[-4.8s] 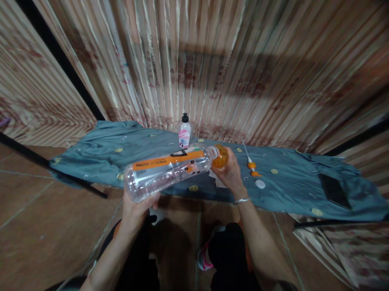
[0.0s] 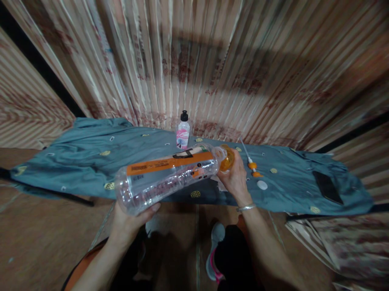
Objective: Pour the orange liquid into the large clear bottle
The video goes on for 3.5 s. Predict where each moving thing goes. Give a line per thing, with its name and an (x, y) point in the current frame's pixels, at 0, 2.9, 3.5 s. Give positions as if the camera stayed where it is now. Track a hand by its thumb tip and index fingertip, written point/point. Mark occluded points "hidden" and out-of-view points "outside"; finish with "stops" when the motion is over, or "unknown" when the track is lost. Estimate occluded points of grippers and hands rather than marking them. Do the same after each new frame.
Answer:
left hand: (156, 199)/(148, 185) (164, 196)/(146, 183) (163, 194)/(140, 180)

